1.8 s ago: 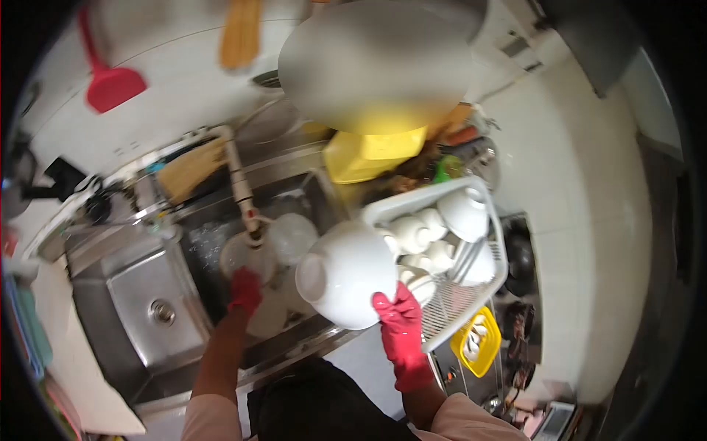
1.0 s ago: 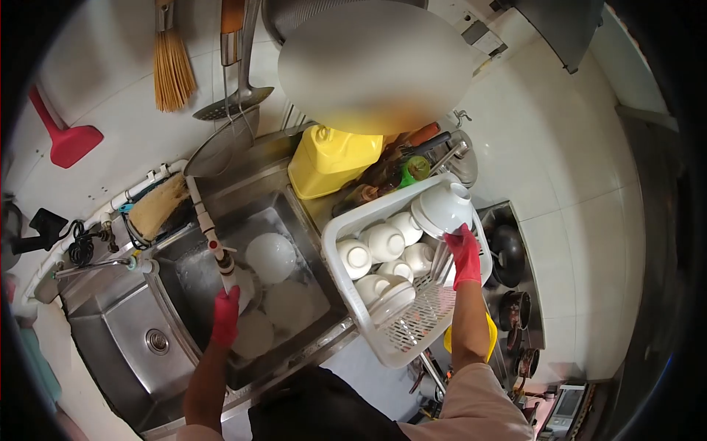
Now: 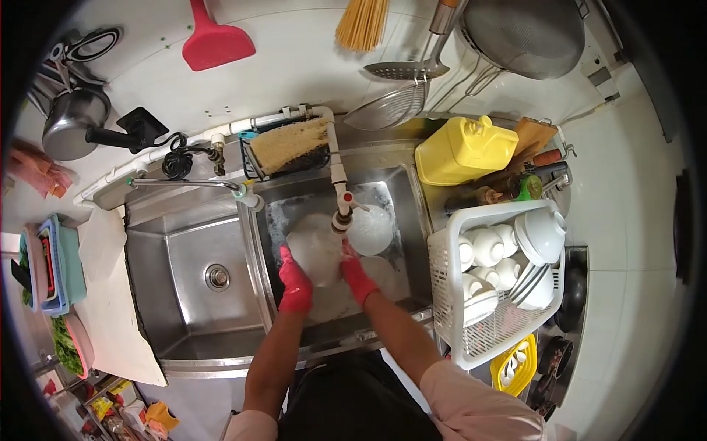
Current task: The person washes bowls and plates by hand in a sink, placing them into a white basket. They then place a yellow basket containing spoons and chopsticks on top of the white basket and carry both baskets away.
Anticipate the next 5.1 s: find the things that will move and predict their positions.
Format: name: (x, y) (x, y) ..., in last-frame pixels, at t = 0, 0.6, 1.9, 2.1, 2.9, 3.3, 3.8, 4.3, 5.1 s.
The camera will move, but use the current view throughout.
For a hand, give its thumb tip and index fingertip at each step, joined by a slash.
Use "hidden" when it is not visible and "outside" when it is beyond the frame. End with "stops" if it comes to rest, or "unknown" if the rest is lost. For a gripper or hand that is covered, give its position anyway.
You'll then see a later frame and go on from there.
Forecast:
large white bowl: (315, 248) (320, 258) (336, 253) (330, 245) (323, 251) (314, 233) (320, 227) (374, 268) (553, 227)
large white bowl: hidden (289, 242) (289, 242) (289, 242) (289, 242) (289, 242) (289, 242) (289, 242) (371, 255)
left hand: (281, 245)/(297, 243) (286, 251)/(303, 252) (333, 232)/(331, 237) (356, 237)/(352, 237) (319, 276)/(320, 266) (334, 269)/(332, 260) (321, 259)/(324, 252) (320, 260)/(311, 249) (324, 250)/(323, 252)
right hand: (335, 241)/(330, 238) (324, 252)/(326, 245) (336, 269)/(352, 235) (346, 257)/(356, 237) (342, 260)/(342, 254) (329, 268)/(327, 254) (343, 233)/(350, 221) (397, 281)/(397, 281) (573, 248)/(565, 241)

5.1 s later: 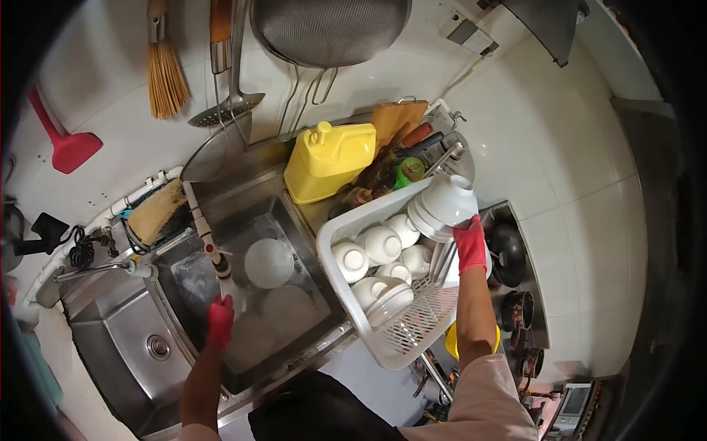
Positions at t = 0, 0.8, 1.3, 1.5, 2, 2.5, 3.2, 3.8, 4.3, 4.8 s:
large white bowl: (450, 200) (440, 210) stops
large white bowl: (230, 298) (224, 310) (206, 307) (208, 310) (213, 309) (222, 304) (224, 293) (208, 299) (201, 283) (233, 309)
left hand: (229, 296)/(229, 299) (208, 293)/(225, 292) (195, 307)/(210, 295) (199, 309)/(214, 298) (201, 311)/(215, 302) (193, 301)/(207, 291) (225, 277)/(232, 274) (239, 311)/(233, 296) (218, 309)/(215, 302) (235, 317)/(235, 306)
right hand: (480, 212)/(469, 208) (220, 300)/(220, 285) (223, 292)/(226, 284) (219, 296)/(218, 289) (223, 289)/(228, 283) (234, 274)/(236, 275) (244, 299)/(241, 278) (235, 321)/(234, 317) (226, 299)/(223, 294) (243, 310)/(244, 299)

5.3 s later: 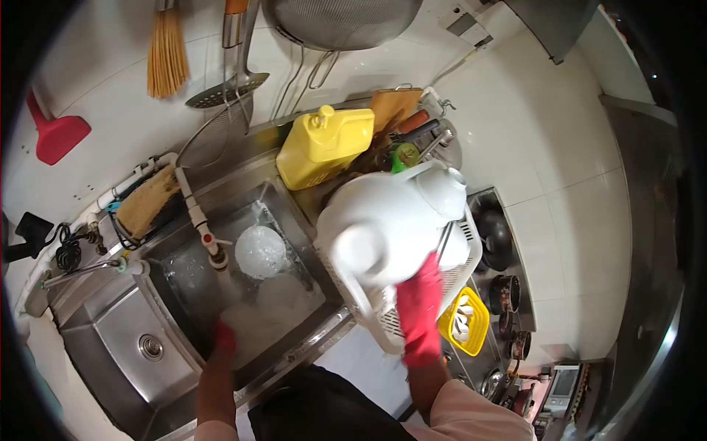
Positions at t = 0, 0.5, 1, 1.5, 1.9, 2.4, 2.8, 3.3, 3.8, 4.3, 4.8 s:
large white bowl: (379, 230) (448, 186) (445, 193) stops
small white dish: hidden hidden (237, 318) (228, 292) (220, 284) (225, 277) (220, 275) (233, 288) (219, 276) (341, 251) (398, 311)
left hand: (223, 323)/(219, 318) (219, 325)/(217, 323) (219, 317)/(217, 302) (211, 302)/(207, 295) (195, 286)/(204, 283) (205, 276)/(208, 273) (230, 269)/(220, 255) (215, 271)/(217, 267) (197, 289)/(206, 280) (214, 322)/(214, 318) (220, 331)/(215, 329)
right hand: (412, 263)/(412, 246) (469, 199)/(463, 196) (470, 224)/(467, 223) (237, 297)/(235, 287) (232, 307)/(224, 293) (236, 309)/(224, 293) (221, 281)/(222, 270) (233, 287)/(232, 279) (226, 279)/(227, 269) (365, 288)/(367, 275) (418, 313)/(409, 302)

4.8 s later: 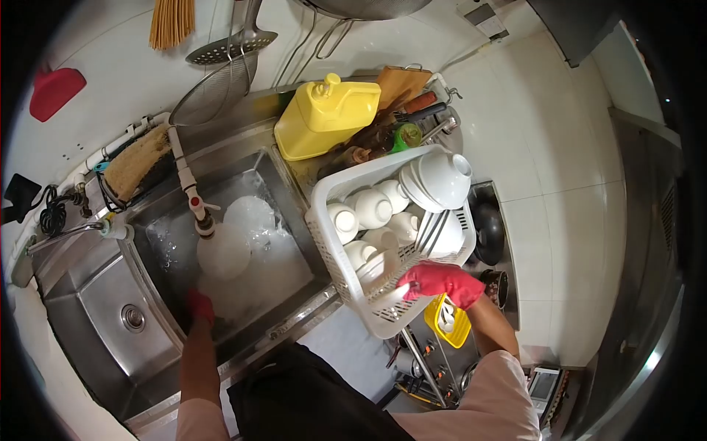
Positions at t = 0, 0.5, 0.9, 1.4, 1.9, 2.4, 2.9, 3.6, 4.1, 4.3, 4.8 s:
small white dish: (388, 293) (382, 273) stops
shallow cream plate: hidden (219, 295) (212, 267) (226, 251) (210, 247) (200, 247) (217, 266) (219, 267) (409, 222) (423, 270) (403, 270)
left hand: (203, 303)/(199, 301) (199, 302)/(197, 299) (189, 268)/(191, 268) (190, 247)/(198, 246) (194, 245)/(197, 244) (210, 246)/(196, 228) (203, 244)/(208, 237) (192, 252)/(200, 250) (204, 294)/(202, 287) (208, 283)/(205, 280) (198, 291)/(201, 290)
right hand: (409, 298)/(400, 285) (274, 293)/(272, 277) (206, 268)/(208, 252) (203, 259)/(201, 239) (208, 284)/(201, 267) (212, 242)/(210, 245) (218, 262)/(219, 261) (240, 250)/(242, 252) (446, 259)/(443, 244) (459, 267)/(447, 262) (416, 254)/(403, 243)

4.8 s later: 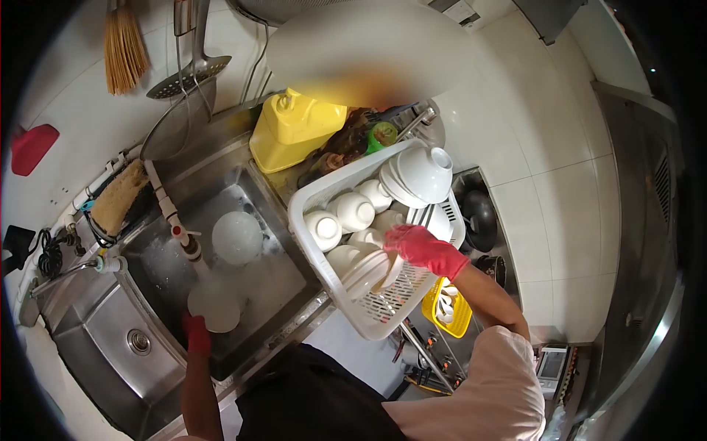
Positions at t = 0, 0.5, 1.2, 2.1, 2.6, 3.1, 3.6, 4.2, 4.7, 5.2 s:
shallow cream plate: (214, 305) (208, 278) (194, 266) (194, 265) (201, 277) (201, 268) (221, 265) (420, 259) (392, 268) (392, 268)
shallow cream plate: hidden hidden hidden hidden hidden hidden hidden (223, 296) (206, 285) (206, 280)
left hand: (196, 310)/(199, 309) (190, 283)/(194, 284) (176, 270)/(184, 268) (206, 269)/(198, 252) (184, 257)/(189, 250) (192, 276)/(201, 270) (227, 307)/(222, 302) (203, 307)/(201, 304) (191, 294)/(187, 290) (188, 283)/(193, 284)
right hand: (401, 253)/(387, 244) (212, 282)/(214, 270) (204, 302)/(194, 282) (203, 259)/(203, 260) (204, 267)/(204, 269) (197, 268)/(201, 266) (225, 270)/(230, 272) (448, 269)/(440, 264) (380, 268)/(369, 253) (209, 273)/(209, 256)

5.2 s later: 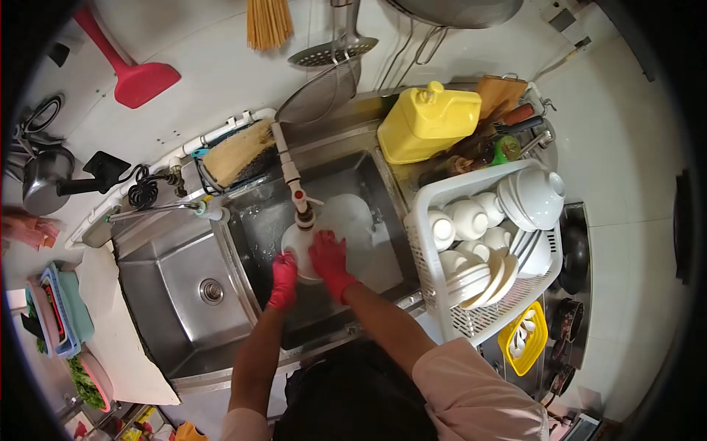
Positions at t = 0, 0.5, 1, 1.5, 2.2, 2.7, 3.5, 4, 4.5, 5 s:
shallow cream plate: (308, 251) (324, 244) (316, 227) (298, 228) (348, 254) (520, 289) (513, 281) stops
small white plate: hidden hidden hidden hidden hidden hidden (316, 271) (307, 256) (291, 250) (305, 253)
left hand: (286, 250)/(290, 253) (286, 235)/(298, 238) (296, 227)/(301, 225) (289, 222)/(291, 222) (312, 260)/(306, 250) (314, 280)/(309, 276) (310, 253)/(310, 255) (304, 242)/(305, 238) (280, 243)/(281, 240) (297, 244)/(287, 233)
right hand: (312, 246)/(316, 229) (298, 247)/(296, 230) (303, 264)/(296, 255) (302, 253)/(303, 238) (365, 268)/(366, 261) (548, 303)/(538, 293) (388, 289)/(386, 273) (304, 242)/(302, 235) (294, 241)/(289, 240) (316, 236)/(319, 228)

